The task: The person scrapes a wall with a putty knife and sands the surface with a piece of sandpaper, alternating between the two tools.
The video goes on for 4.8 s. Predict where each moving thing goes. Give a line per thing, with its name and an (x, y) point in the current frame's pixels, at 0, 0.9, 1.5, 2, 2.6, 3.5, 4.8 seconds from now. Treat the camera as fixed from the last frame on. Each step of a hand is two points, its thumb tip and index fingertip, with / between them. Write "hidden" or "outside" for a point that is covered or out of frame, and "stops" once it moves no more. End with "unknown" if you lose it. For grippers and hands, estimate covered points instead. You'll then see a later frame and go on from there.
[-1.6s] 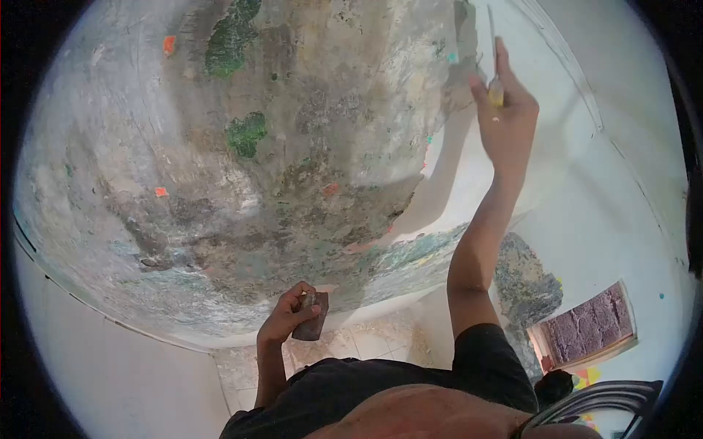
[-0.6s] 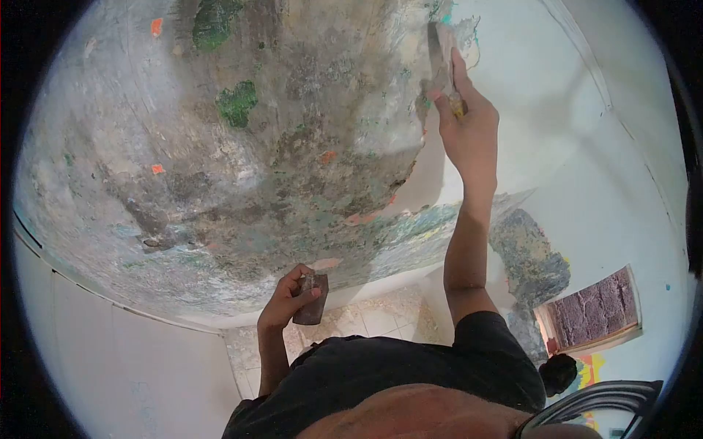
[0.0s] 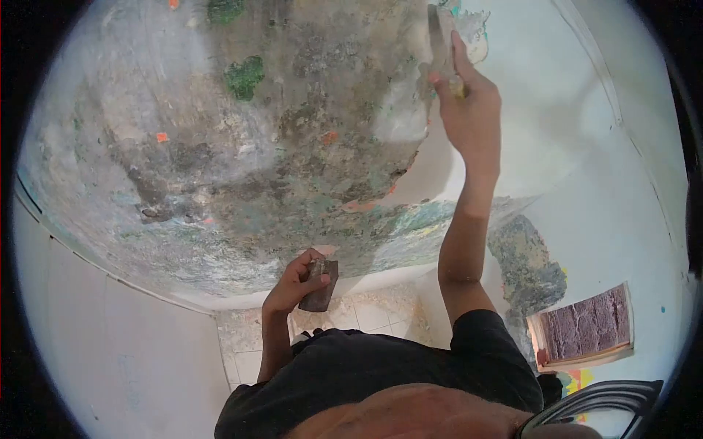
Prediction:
yellow-handled putty knife: (451, 61) (450, 73) (462, 58) (472, 50) (478, 50) (482, 120) (414, 255)
left hand: (329, 278)/(323, 266) (336, 292)/(328, 281) (337, 290)/(330, 276) (322, 285)/(315, 275) (316, 279)/(309, 268) (324, 285)/(322, 277) (324, 284)/(319, 279)
right hand: (432, 76)/(451, 39) (430, 87)/(450, 49) (442, 74)/(463, 41) (482, 67)/(467, 33) (509, 66)/(483, 33) (467, 129)/(463, 123) (412, 255)/(402, 258)

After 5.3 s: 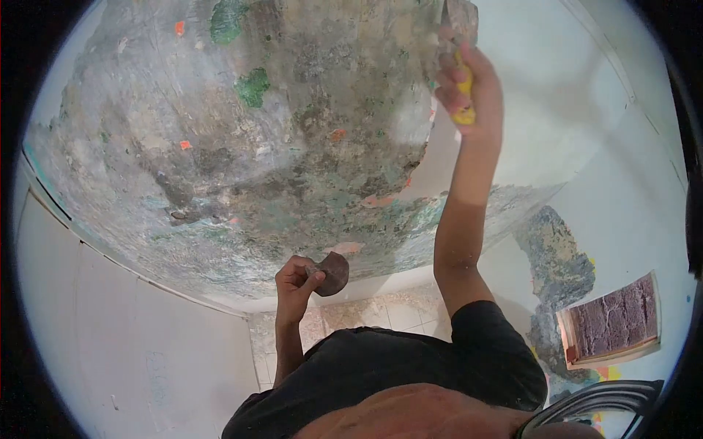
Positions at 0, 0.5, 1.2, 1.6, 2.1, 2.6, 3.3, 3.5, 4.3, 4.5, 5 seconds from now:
yellow-handled putty knife: (462, 57) (460, 64) (444, 66) (460, 48) (455, 40) (452, 37) (449, 31) (458, 14) stops
brown piece of sandpaper: (331, 274) (344, 266) (334, 270) (327, 271) (326, 273) (320, 277) (312, 278) (311, 278) (305, 281) (307, 284) (304, 278)
left hand: (321, 271)/(314, 268) (333, 264)/(327, 259) (324, 265)/(317, 259) (316, 267)/(309, 262) (315, 267)/(307, 264) (307, 271)/(299, 267) (299, 272)/(292, 269) (300, 273)/(292, 269) (293, 277)/(285, 274) stops
right hand: (467, 47)/(438, 35) (468, 46)/(439, 34) (449, 45)/(426, 35) (465, 24)/(442, 12) (462, 20)/(435, 12) (454, 23)/(426, 13) (454, 14)/(430, 5) outside stops

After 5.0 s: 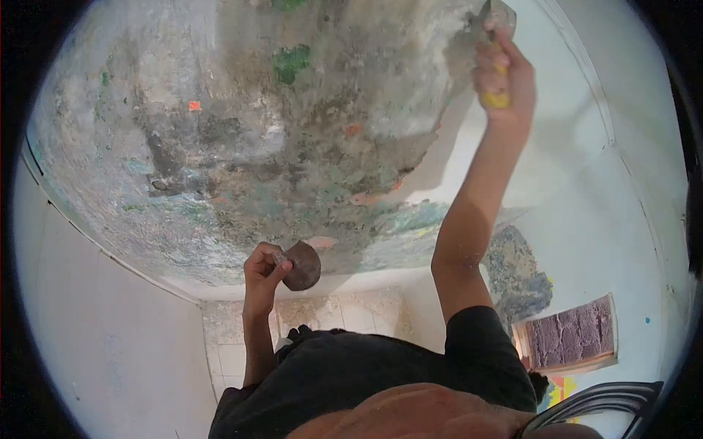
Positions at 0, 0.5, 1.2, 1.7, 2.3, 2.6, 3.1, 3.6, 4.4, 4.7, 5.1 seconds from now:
yellow-handled putty knife: (498, 50) (502, 47) (492, 43) (484, 39) (366, 231) (367, 244) (383, 230) (373, 254) (372, 244) (384, 218) (359, 164)
brown piece of sandpaper: (300, 266) (302, 262) (307, 251) (302, 250) (296, 235) (303, 241) (309, 257) (311, 255) (308, 253) (349, 157) (324, 79)
left hand: (288, 261)/(280, 258) (290, 257)/(282, 252) (295, 245)/(287, 241) (291, 245)/(283, 242) (290, 240)/(288, 238) (296, 250)/(294, 248) (294, 259)/(291, 258) (302, 255)/(300, 252) (299, 254)/(295, 251) (346, 164)/(341, 148) (311, 58)/(304, 44)
right hand: (504, 36)/(489, 25) (508, 36)/(493, 23) (494, 31)/(480, 21) (488, 22)/(475, 16) (366, 246)/(359, 244) (370, 250)/(363, 252) (373, 238)/(367, 237) (369, 264)/(361, 255) (372, 252)/(356, 239) (389, 223)/(361, 210) (365, 166)/(335, 157)

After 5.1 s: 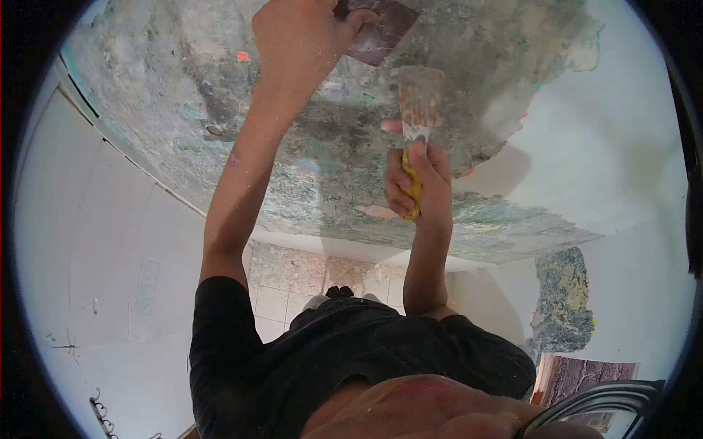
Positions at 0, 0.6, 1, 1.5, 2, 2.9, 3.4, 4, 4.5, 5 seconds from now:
yellow-handled putty knife: (415, 138) (361, 87) (358, 106) (364, 89) (365, 84) (361, 114) (356, 104) (360, 117) (374, 122) (367, 103)
brown piece of sandpaper: (380, 31) (328, 42) (334, 34) (328, 52) (334, 70) (329, 59) (322, 60) (326, 59) (341, 56) (328, 56)
left hand: (363, 6)/outside (322, 13)/(301, 19) (317, 12)/(293, 23) (321, 12)/(301, 25) stops
right hand: (421, 142)/(389, 125) (373, 75)/(334, 69) (364, 100)/(334, 91) (368, 81)/(339, 86) (364, 61)/(367, 94) (341, 107)/(340, 104) (351, 90)/(352, 101) (339, 117)/(338, 121) (353, 139)/(379, 96) (356, 119)/(364, 73)

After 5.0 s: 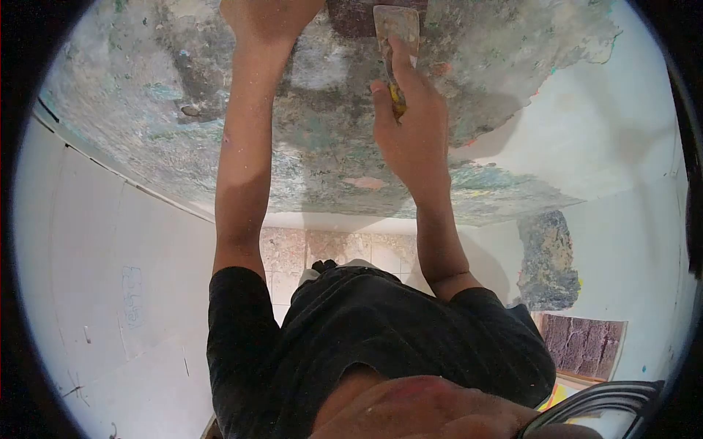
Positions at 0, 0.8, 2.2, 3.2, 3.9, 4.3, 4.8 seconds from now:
yellow-handled putty knife: (398, 72) (404, 45) (401, 62) (407, 70) (412, 71) (366, 195) (480, 198)
brown piece of sandpaper: (362, 15) (364, 20) (359, 23) (359, 19) (360, 19) outside (449, 180)
left hand: outside outside outside outside outside outside (451, 192)/(446, 184)
right hand: (383, 89)/(397, 39) (395, 52)/outside (383, 70)/(388, 23) (420, 54)/(406, 54) (425, 45)/(413, 47) (359, 190)/(359, 196) (460, 197)/(470, 182)

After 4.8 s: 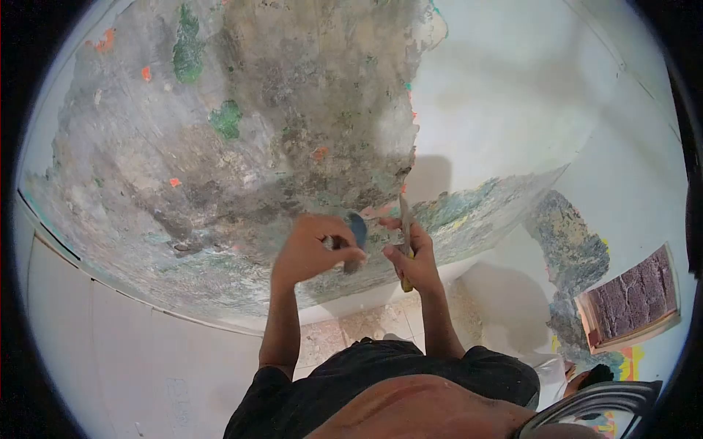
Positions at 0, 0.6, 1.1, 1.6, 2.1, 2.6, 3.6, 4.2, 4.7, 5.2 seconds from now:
yellow-handled putty knife: (405, 239) (415, 248) (433, 214) (458, 59) (456, 56) (447, 47) (430, 54) (436, 47) (429, 41) (418, 33)
brown piece of sandpaper: (354, 241) (385, 264) (335, 260) (324, 267) (322, 262) (325, 259) (346, 271) (349, 295) (342, 306) (332, 307)
left hand: (361, 251)/(352, 246) (387, 265)/(379, 254) (338, 258)/(328, 253) (324, 268)/(314, 261) (322, 262)/(312, 255) (328, 260)/(316, 253) (348, 272)/(337, 264) (351, 295)/(339, 290) (345, 305)/(334, 300) (332, 308)/(320, 304)
right hand: (385, 248)/(390, 231) (402, 243)/(401, 229) (444, 209)/(429, 194) (469, 53)/(450, 37) (472, 46)/(453, 32) (458, 39)/(450, 32) (435, 39)/(439, 55) (440, 33)/(443, 50) (431, 27)/(433, 40) (418, 13)/(425, 34)

